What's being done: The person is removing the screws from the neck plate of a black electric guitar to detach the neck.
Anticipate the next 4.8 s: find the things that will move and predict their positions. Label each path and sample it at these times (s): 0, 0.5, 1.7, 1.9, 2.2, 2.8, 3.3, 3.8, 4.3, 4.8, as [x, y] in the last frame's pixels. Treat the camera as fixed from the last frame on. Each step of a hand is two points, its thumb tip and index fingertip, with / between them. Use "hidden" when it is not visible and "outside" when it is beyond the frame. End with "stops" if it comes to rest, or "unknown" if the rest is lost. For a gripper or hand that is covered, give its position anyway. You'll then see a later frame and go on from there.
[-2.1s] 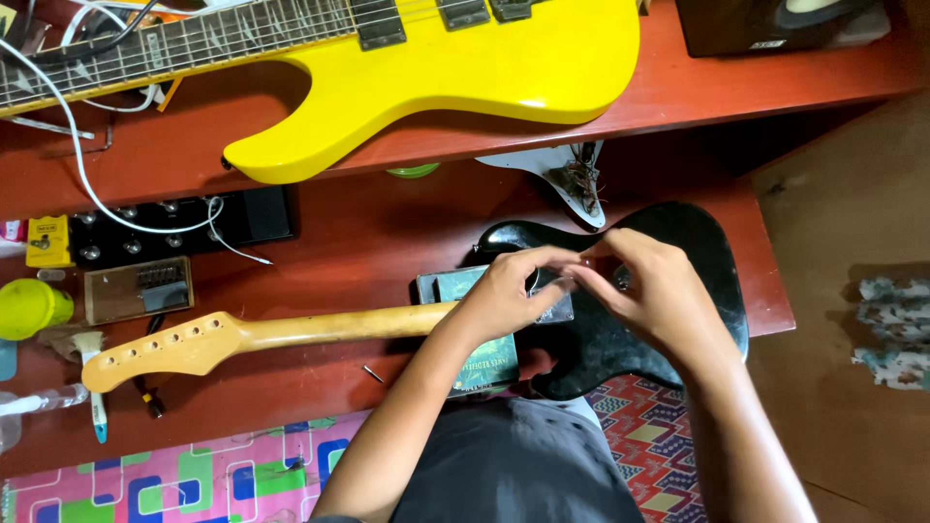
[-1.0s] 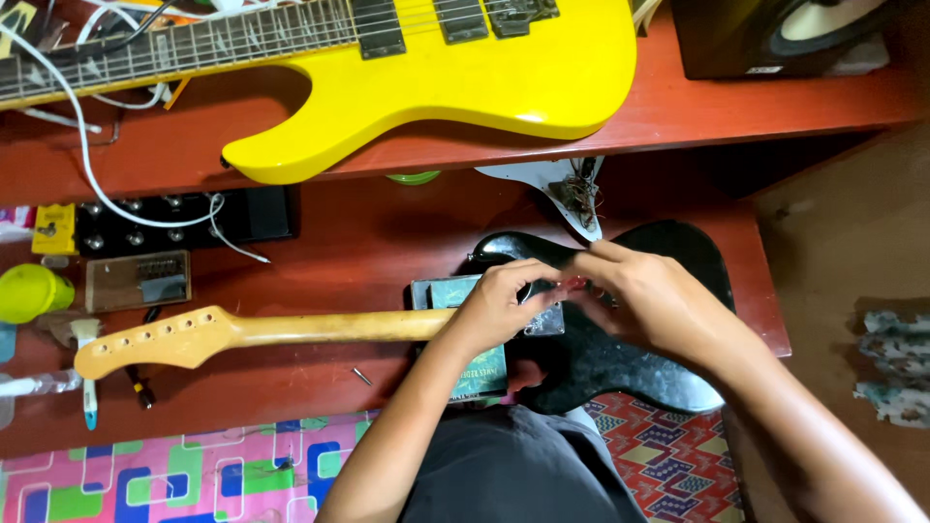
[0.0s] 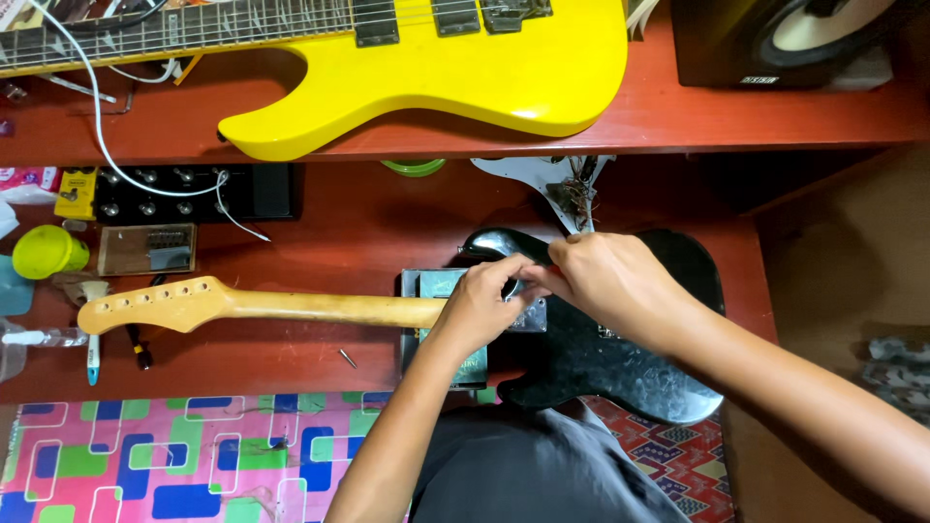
red-handled screwdriver: [547, 282] [543, 287] [655, 327] [616, 316] [516, 347] [552, 319] [535, 318] [528, 320] [588, 309] [579, 314]
long silver screw: hidden hidden hidden hidden hidden [526, 316] [513, 322] stops
left hand: [538, 293]/[545, 279] [537, 292]/[553, 283] [449, 288]/[455, 283] [455, 294]/[456, 291] [459, 288]/[453, 288] [526, 321]/[528, 315] [510, 324]/[518, 318] [503, 330]/[508, 325] stops
right hand: [553, 283]/[566, 277] [550, 304]/[551, 278] [674, 293]/[659, 299] [611, 320]/[603, 318] [514, 354]/[509, 336] [530, 326]/[531, 320] [521, 330]/[526, 327] [511, 330]/[519, 328] [576, 291]/[556, 303] [559, 297]/[555, 314]

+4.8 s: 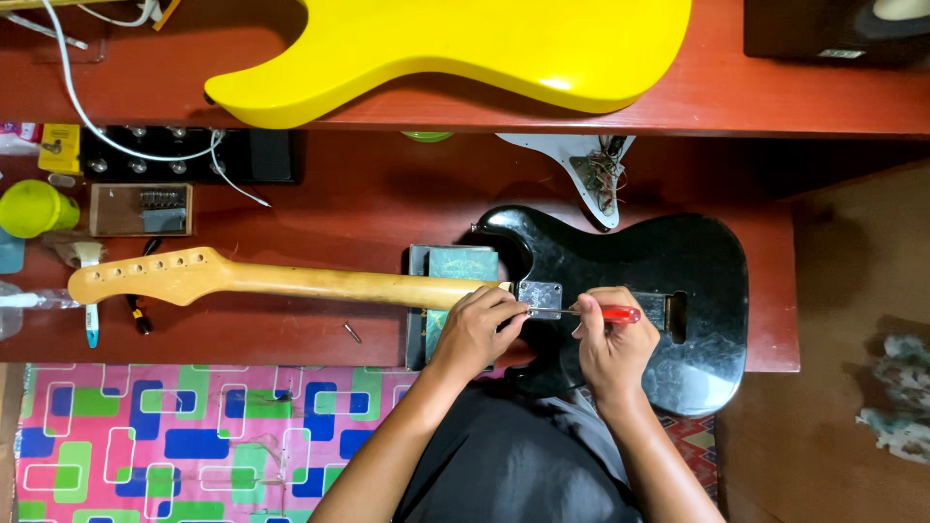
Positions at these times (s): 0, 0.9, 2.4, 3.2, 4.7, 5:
red-handled screwdriver: [604, 312] [603, 316] [583, 307] [582, 294] [565, 300] [564, 298]
left hand: [524, 314]/[528, 312] [523, 313]/[525, 310] [604, 327]/[603, 292] [576, 304]/[588, 288] [564, 309]/[572, 296] [561, 313]/[572, 303]
right hand: [584, 294]/[577, 310] [584, 293]/[577, 312] [564, 304]/[565, 316] [602, 307]/[580, 273] [577, 328]/[583, 303] [566, 305]/[594, 300]

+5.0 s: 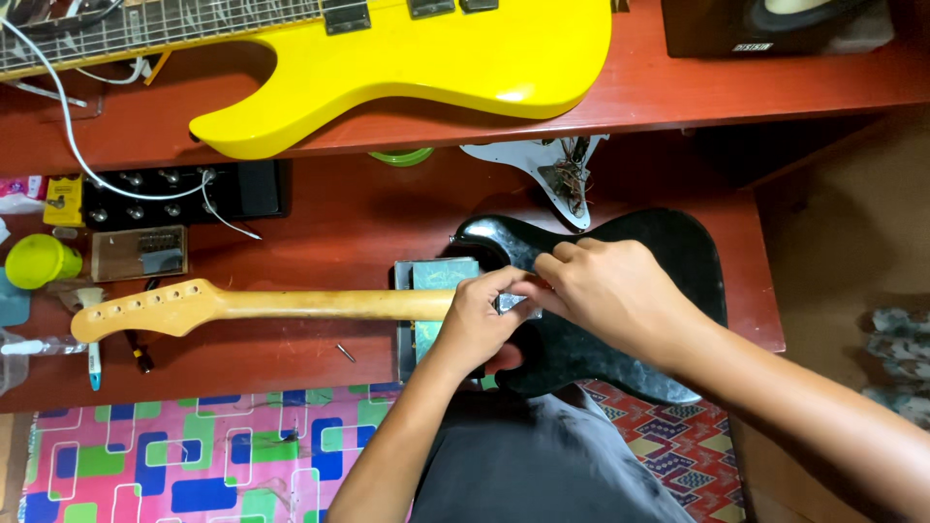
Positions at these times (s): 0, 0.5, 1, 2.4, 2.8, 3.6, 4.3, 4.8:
right hand: [531, 291]/[557, 285] [543, 306]/[546, 281] [544, 305]/[553, 298] [527, 302]/[545, 279] [538, 305]/[549, 277] [550, 302]/[540, 281] [547, 291]/[558, 283] [542, 318]/[540, 296]

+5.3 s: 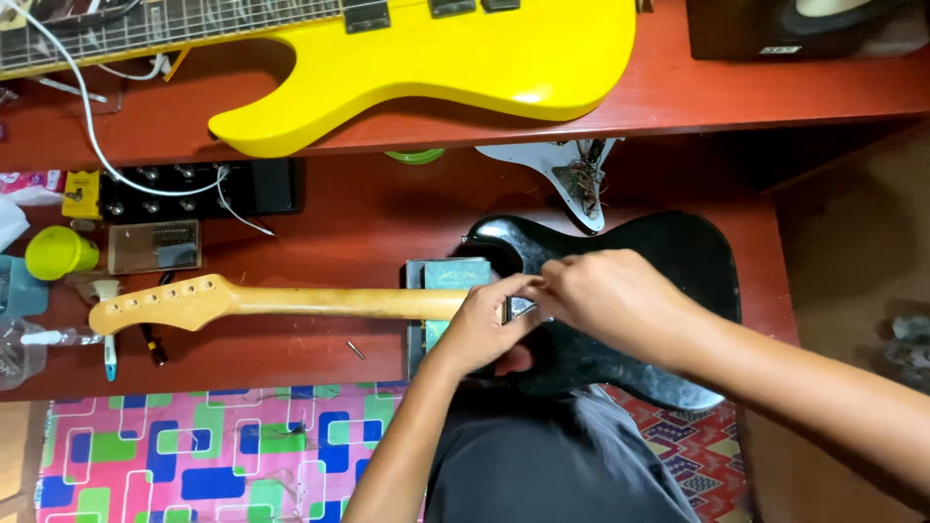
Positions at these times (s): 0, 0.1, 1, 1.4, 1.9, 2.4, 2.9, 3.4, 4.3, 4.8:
red-handled screwdriver: [539, 286] [540, 287] [550, 293] [597, 271] [635, 340] [671, 312] [675, 275] [643, 266] [637, 262] [643, 257]
long silver screw: [356, 350] [356, 350] [356, 350] [391, 337] [443, 318] [508, 293] [570, 283] [564, 284] [565, 286] hidden
left hand: [544, 313]/[553, 291] [544, 309]/[548, 302] [552, 303]/[564, 295] [360, 335]/[371, 325] [355, 351]/[355, 343] [505, 301]/[511, 295] [566, 289]/[574, 286] [560, 290]/[565, 285] [563, 288]/[568, 284] [674, 261]/[667, 234]
right hand: [541, 305]/[560, 293] [548, 297]/[563, 292] [562, 300]/[558, 289] [601, 272]/[617, 267] [668, 331]/[658, 337] [703, 307]/[698, 309] [685, 269]/[685, 265] [643, 269]/[643, 258] [633, 268]/[634, 257] [626, 267]/[626, 255]

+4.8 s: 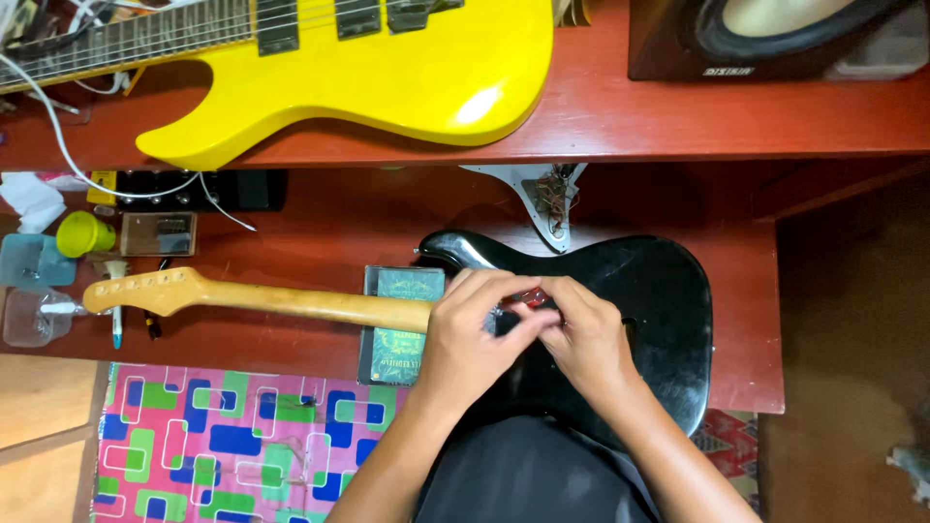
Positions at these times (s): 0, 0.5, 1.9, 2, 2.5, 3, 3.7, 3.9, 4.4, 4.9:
red-handled screwdriver: [529, 299] [525, 294] [513, 278] [514, 280] [529, 268] [518, 287] [503, 296] [504, 309] [503, 313] [509, 310]
left hand: [548, 310]/[540, 281] [535, 303]/[541, 280] [514, 290]/[524, 264] [513, 299]/[517, 261] [527, 282]/[537, 265] [528, 310]/[536, 276] [510, 311]/[517, 277] [500, 327]/[510, 292] [461, 330]/[476, 279] [455, 355]/[454, 299]
right hand: [523, 305]/[524, 293] [525, 301]/[524, 290] [512, 291]/[511, 285] [513, 288]/[523, 292] [514, 288]/[505, 277] [504, 294]/[512, 286] [498, 314]/[502, 286] [501, 309]/[525, 306] [507, 310]/[529, 309] [514, 308]/[517, 298]

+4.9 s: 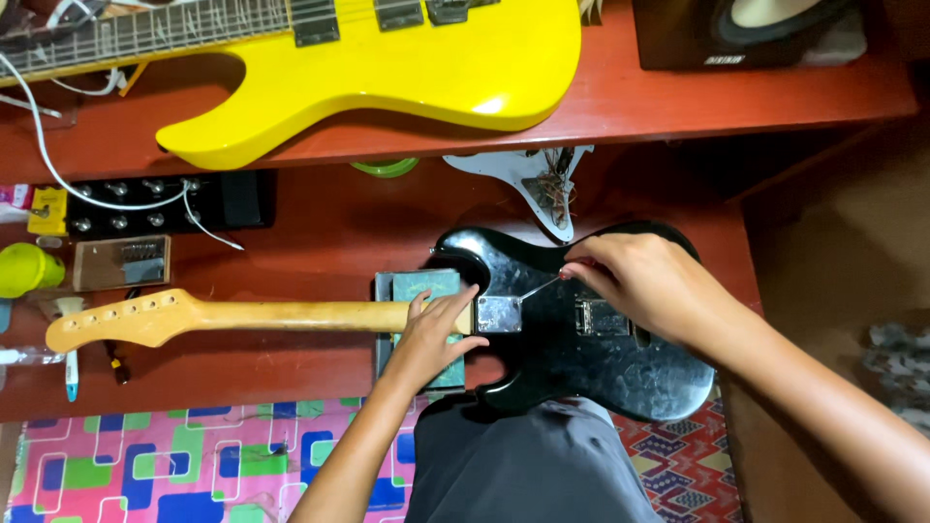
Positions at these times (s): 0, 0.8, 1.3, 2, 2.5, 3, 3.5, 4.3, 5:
red-handled screwdriver: [565, 275] [565, 280] [573, 276] [564, 270] [558, 266] [558, 267] [559, 269] [551, 271] [542, 276]
left hand: [485, 344]/[479, 287] [474, 339]/[480, 289] [476, 321]/[487, 277] [553, 284]/[560, 272] [548, 275]/[564, 263] [556, 287]/[562, 275] stops
right hand: [573, 271]/[569, 264] [563, 279]/[563, 273] [555, 268]/[591, 280] [552, 266]/[575, 262] [565, 277]/[563, 264] [539, 269]/[572, 283] [559, 277]/[564, 273] [547, 275]/[559, 266] [547, 264]/[580, 281]

